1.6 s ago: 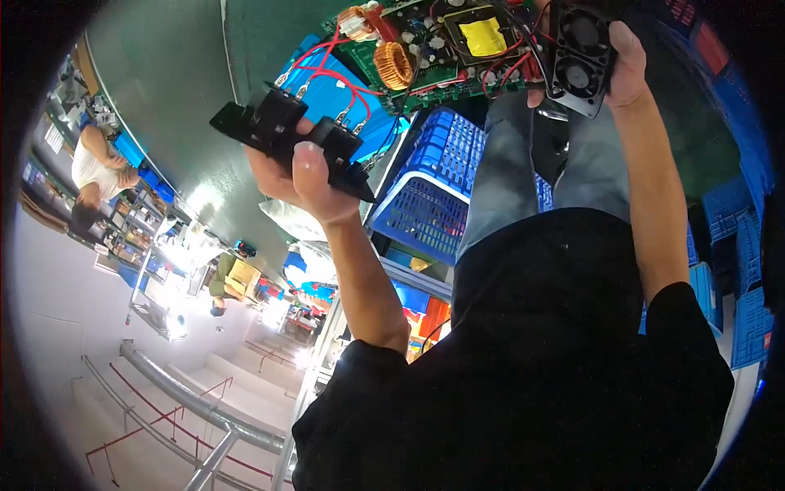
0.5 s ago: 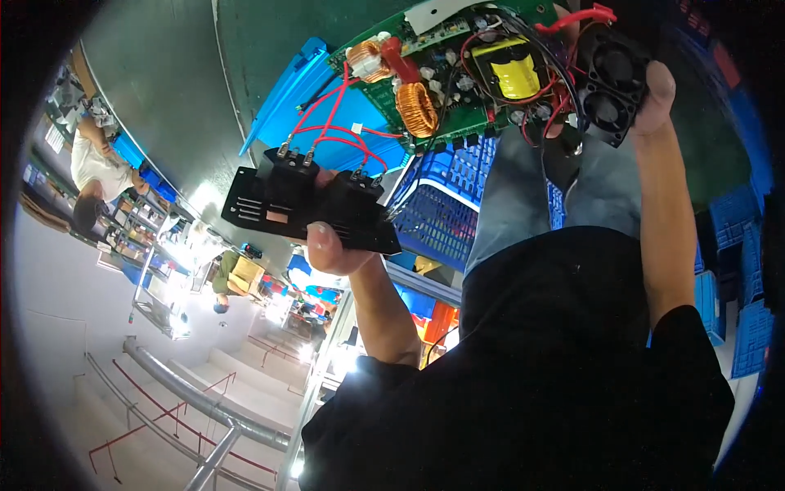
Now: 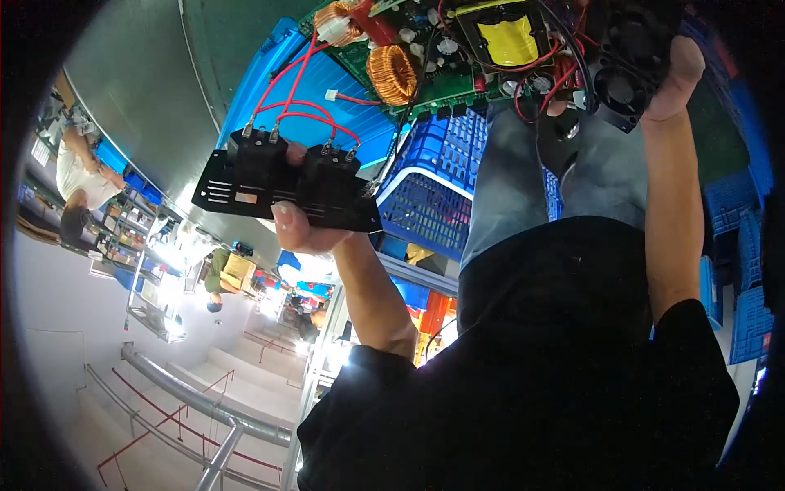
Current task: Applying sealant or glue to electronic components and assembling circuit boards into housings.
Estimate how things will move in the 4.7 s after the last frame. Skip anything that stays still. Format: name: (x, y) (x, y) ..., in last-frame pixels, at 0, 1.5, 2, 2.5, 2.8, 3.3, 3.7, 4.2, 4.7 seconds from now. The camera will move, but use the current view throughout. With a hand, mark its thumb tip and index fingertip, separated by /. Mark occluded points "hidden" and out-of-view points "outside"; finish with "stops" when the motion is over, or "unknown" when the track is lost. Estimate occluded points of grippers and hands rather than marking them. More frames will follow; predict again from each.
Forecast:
green circuit board with wired fan and socket panels: (460, 49) (397, 44) (411, 66) (340, 121) (310, 148) (316, 102) (293, 128) (299, 146) (296, 112)
blue metal housing: (300, 98) (300, 98) (300, 98) (324, 77) (328, 78) (345, 49) (336, 64) (309, 125) (301, 103)
left hand: (268, 226)/(264, 139) (300, 204)/(278, 145) (268, 181)/(283, 172) (259, 179)/(292, 150) (247, 186)/(290, 142) (264, 163)/(295, 126) (306, 185)/(322, 156) (346, 134)/(366, 117) (352, 117)/(336, 125)
right hand: (700, 52)/outside outside outside/(536, 11) outside/(468, 68) (324, 35)/(417, 83) (293, 36)/(351, 61) outside unknown

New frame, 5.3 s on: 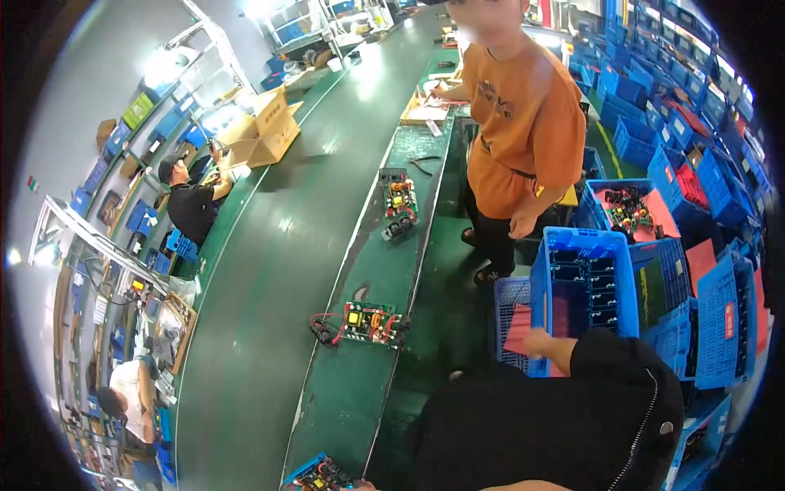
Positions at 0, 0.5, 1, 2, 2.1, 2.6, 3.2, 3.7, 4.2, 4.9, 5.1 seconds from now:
green circuit board with wired fan and socket panels: (321, 479) (323, 484) (322, 483) (324, 480) (322, 475) (292, 452) (235, 411) (207, 390) stops
blue metal housing: (314, 474) (321, 481) (318, 479) (325, 479) (323, 473) (298, 451) (239, 414) (215, 395) stops
left hand: (356, 457)/(339, 464) (365, 482)/(346, 484) (354, 473)/(341, 478) (337, 484)/(343, 483) (351, 473)/(342, 476) (310, 441)/(309, 438) (249, 405)/(251, 401) (268, 418)/(267, 416) (394, 372)/(394, 369) (368, 398)/(366, 406) (365, 396)/(365, 404)
right hand: (529, 347)/(529, 342) (475, 241)/(471, 238) (527, 367)/(529, 356) (528, 355)/(531, 342) (525, 345)/(528, 331) (541, 347)/(542, 331) (572, 417)/(583, 403) (562, 441)/(572, 436) (565, 391)/(568, 388) (447, 248)/(447, 246) (458, 228)/(460, 219)

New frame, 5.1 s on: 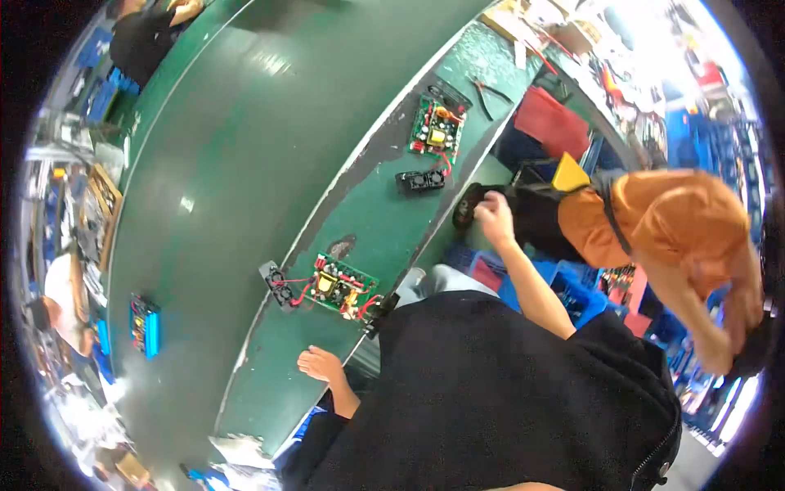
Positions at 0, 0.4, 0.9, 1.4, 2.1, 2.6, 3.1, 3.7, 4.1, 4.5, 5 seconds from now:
left hand: (314, 346)/(312, 354) (316, 355)/(319, 363) (404, 227)/(403, 235) (414, 178)/(411, 192) (420, 202)/(427, 208) (418, 198)/(417, 208) (424, 187)/(421, 200) (414, 229)/(414, 231) (344, 315)/(342, 317) (321, 316)/(316, 311) (329, 323)/(323, 332)
right hand: (484, 206)/(490, 194) (495, 128)/(499, 123) (454, 109)/(456, 107) (447, 101)/(444, 104) (462, 114)/(461, 118) (456, 98)/(457, 87) (456, 103)/(458, 86) (467, 75)/(464, 77) (467, 70)/(463, 72) (494, 61)/(490, 61) (493, 66)/(487, 66)

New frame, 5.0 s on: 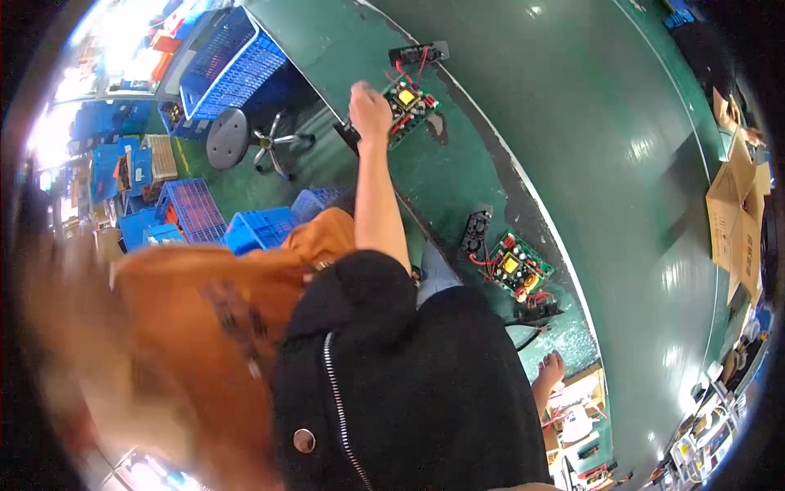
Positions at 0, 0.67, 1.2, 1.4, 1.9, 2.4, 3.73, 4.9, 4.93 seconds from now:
green circuit board with wired fan and socket panels: (518, 269) (518, 269) (518, 269) (518, 269) (518, 269) (518, 269) (521, 269) (532, 261) (534, 259)
left hand: (374, 92)/(367, 83) (395, 47)/(379, 41) (469, 192)/(460, 196) (471, 200)/(463, 205) (394, 231)/(396, 236) (407, 231)/(406, 237) (490, 206)/(470, 206) (513, 229)/(512, 226) (513, 229)/(511, 226)
right hand: (554, 356)/(556, 350) (552, 346)/(566, 341) (538, 355)/(542, 353) (543, 350)/(545, 353) (543, 335)/(550, 328) (540, 349)/(539, 346) outside (522, 290)/(528, 282) (525, 289)/(530, 281)

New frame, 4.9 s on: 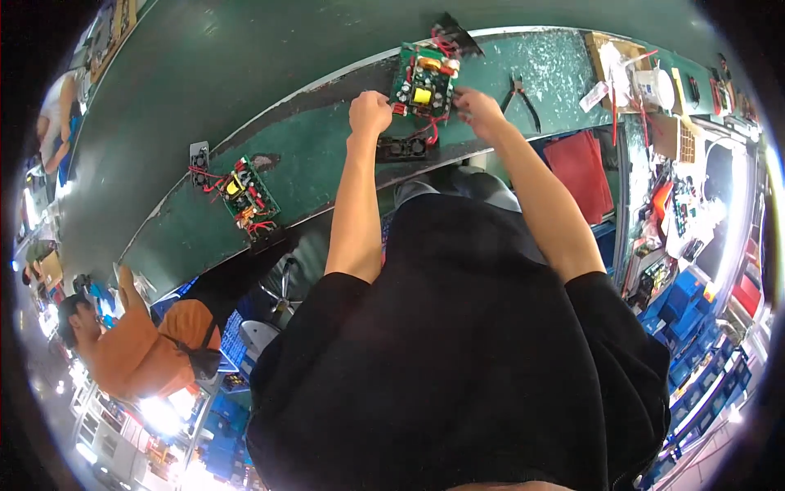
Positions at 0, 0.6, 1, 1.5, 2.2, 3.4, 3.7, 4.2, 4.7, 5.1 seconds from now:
green circuit board with wired fan and socket panels: (424, 83) (424, 85) (425, 87) (435, 85) (433, 96) (432, 99) (438, 96) (438, 98) (443, 94) (463, 100)
white and red glue tube: (594, 96) (594, 96) (594, 96) (594, 96) (581, 89) (613, 91) (583, 91) (590, 155) (584, 148) (569, 142)
left hand: (387, 101)/(386, 101) (380, 65)/(381, 47) (376, 69)/(382, 60) (386, 106)/(381, 100) (495, 104)/(470, 103) (507, 96)/(507, 98) (493, 91)/(490, 91) (474, 59)/(444, 59) (463, 74)/(427, 66) (472, 78)/(431, 66)
right hand: (461, 100)/(458, 90) (454, 133)/(476, 125) (475, 125)/(481, 119) (492, 96)/(503, 83) (564, 98)/(577, 102) (610, 73)/(603, 69) (588, 80)/(578, 78) (605, 154)/(598, 153) (592, 154)/(587, 153) (577, 150)/(570, 142)

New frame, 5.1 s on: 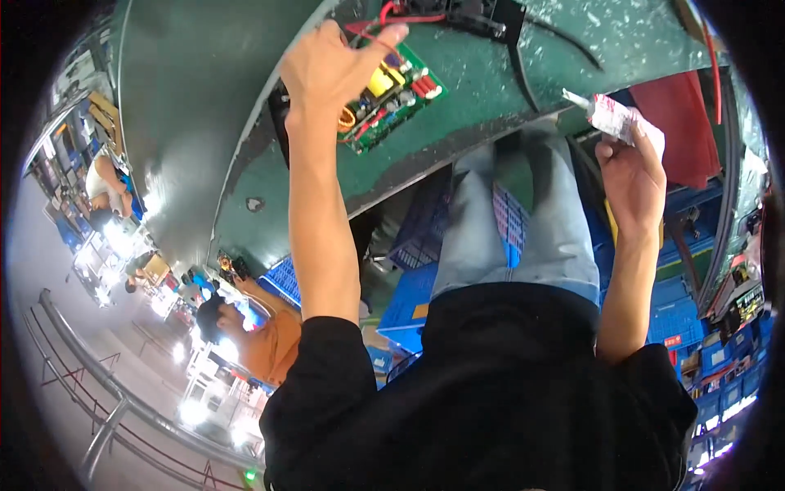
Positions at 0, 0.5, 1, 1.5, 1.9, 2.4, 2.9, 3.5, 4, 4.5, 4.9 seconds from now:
green circuit board with wired fan and socket panels: (386, 92) (384, 117) (380, 122) (383, 122) (376, 110) (373, 119) (391, 112) (383, 121) (382, 121) (389, 110) (402, 105)
white and red glue tube: (619, 120) (539, 104) (495, 130) (500, 109) (489, 64) (491, 77) (566, 25) outside (579, 14) stops
left hand: (402, 38)/(340, 48) (352, 27)/(321, 68) (369, 100)/(338, 97) (380, 112)/(340, 101) (362, 80)/(341, 75) (319, 99)/(312, 98) (336, 177)/(341, 173) (363, 162)/(322, 171) (344, 134)/(341, 136) (344, 103)/(346, 102) (360, 95)/(357, 96)
right hand: (644, 128)/(631, 108) (574, 105)/(562, 88) (525, 130)/(515, 117) (523, 102)/(522, 79) (510, 62)/(509, 40) (524, 74)/(515, 57) (607, 43)/(596, 31) (625, 38)/(652, 33) unknown

